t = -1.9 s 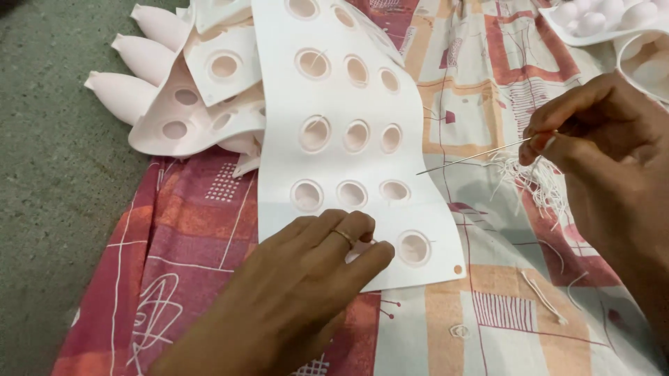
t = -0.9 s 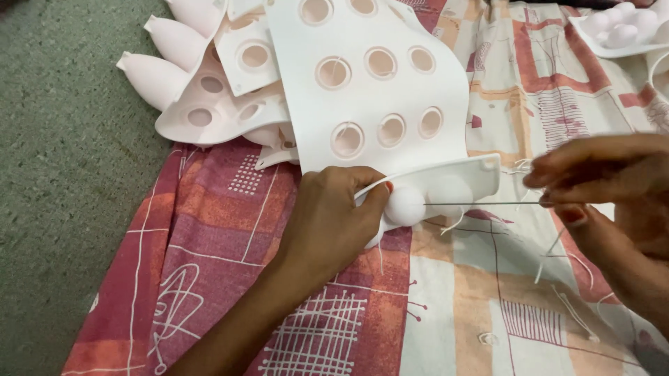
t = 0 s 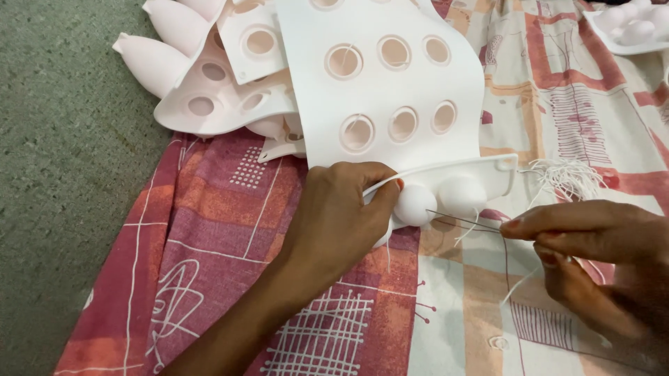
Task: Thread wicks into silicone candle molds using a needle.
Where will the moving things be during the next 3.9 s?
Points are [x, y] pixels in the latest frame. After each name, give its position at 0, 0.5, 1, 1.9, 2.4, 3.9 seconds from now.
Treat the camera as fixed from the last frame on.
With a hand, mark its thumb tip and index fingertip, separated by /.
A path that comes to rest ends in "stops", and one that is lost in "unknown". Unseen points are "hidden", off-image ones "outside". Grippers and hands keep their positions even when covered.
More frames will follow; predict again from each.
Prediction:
white 15-cavity silicone mold: [392, 75] [394, 77] [396, 85] [399, 123] [403, 129] [414, 135]
long metal needle: [477, 223] [441, 224] [433, 228] [420, 234] [452, 213] [535, 196]
short white wick: [520, 284] hidden hidden [434, 289] [442, 245] outside
left hand: [395, 186]/[399, 180] [398, 191]/[405, 181] [407, 183]/[420, 198] [412, 211]/[405, 202] [450, 228]/[440, 186] [450, 261]/[459, 234]
right hand: [537, 247]/[536, 228] [474, 287]/[473, 258] [475, 281]/[471, 253] [465, 287]/[440, 254] [473, 262]/[458, 239] [560, 190]/[547, 189]

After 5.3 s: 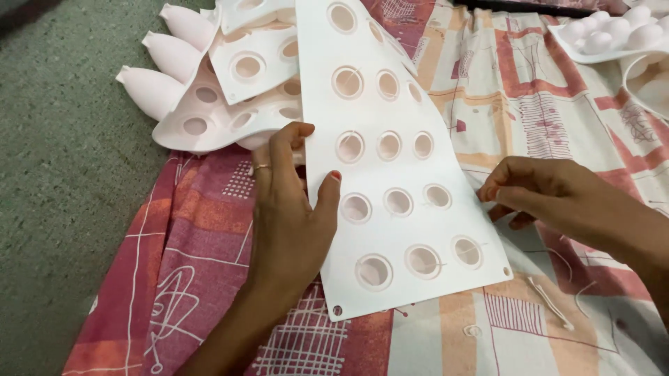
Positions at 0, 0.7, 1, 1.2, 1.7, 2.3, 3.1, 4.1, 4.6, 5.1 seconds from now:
white 15-cavity silicone mold: [389, 146] [444, 231] [440, 226] [436, 225] [413, 243] [405, 239] [412, 237] [417, 242] stops
long metal needle: [478, 192] [495, 162] [502, 149] [500, 148] [496, 156] [491, 167] [533, 164] [525, 179] [528, 173] [525, 169]
left hand: [332, 181]/[304, 127] [482, 348]/[479, 321] [313, 185]/[304, 157] [302, 171]/[277, 135] [236, 200]/[216, 174] [248, 197]/[220, 164] [235, 204]/[199, 171] [251, 218]/[247, 185] [257, 206]/[257, 178] [242, 198]/[252, 180]
right hand: [500, 188]/[493, 197] [525, 166]/[517, 168] [530, 160]/[522, 165] [522, 156]/[516, 155] [567, 166]/[553, 167] [524, 168]/[509, 162] [560, 161]/[543, 157] [550, 172]/[530, 168] [556, 164]/[539, 164] [553, 162]/[534, 162]

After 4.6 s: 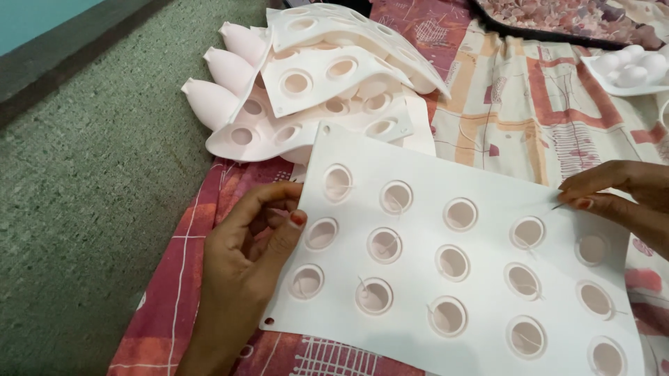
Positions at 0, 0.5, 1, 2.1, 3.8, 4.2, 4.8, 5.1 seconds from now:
white 15-cavity silicone mold: [452, 262] [452, 263] [445, 263] [435, 262] [403, 229] [399, 194] [419, 213] [360, 213]
long metal needle: [559, 206] [558, 202] [539, 201] [528, 211] [558, 218] [556, 198] [553, 164] [563, 158]
left hand: [304, 222]/[304, 195] [290, 213]/[296, 196] [300, 224]/[298, 201] [316, 234]/[316, 218] [249, 103]/[248, 105] [444, 24]/[425, 24] [294, 284]/[289, 269] [217, 182]/[217, 186]
right hand: [589, 200]/[571, 198] [587, 197]/[567, 196] [571, 201]/[550, 198] [556, 210]/[544, 206] [577, 221]/[570, 220] [458, 330]/[452, 339] [576, 189]/[565, 179] [586, 183]/[577, 173]

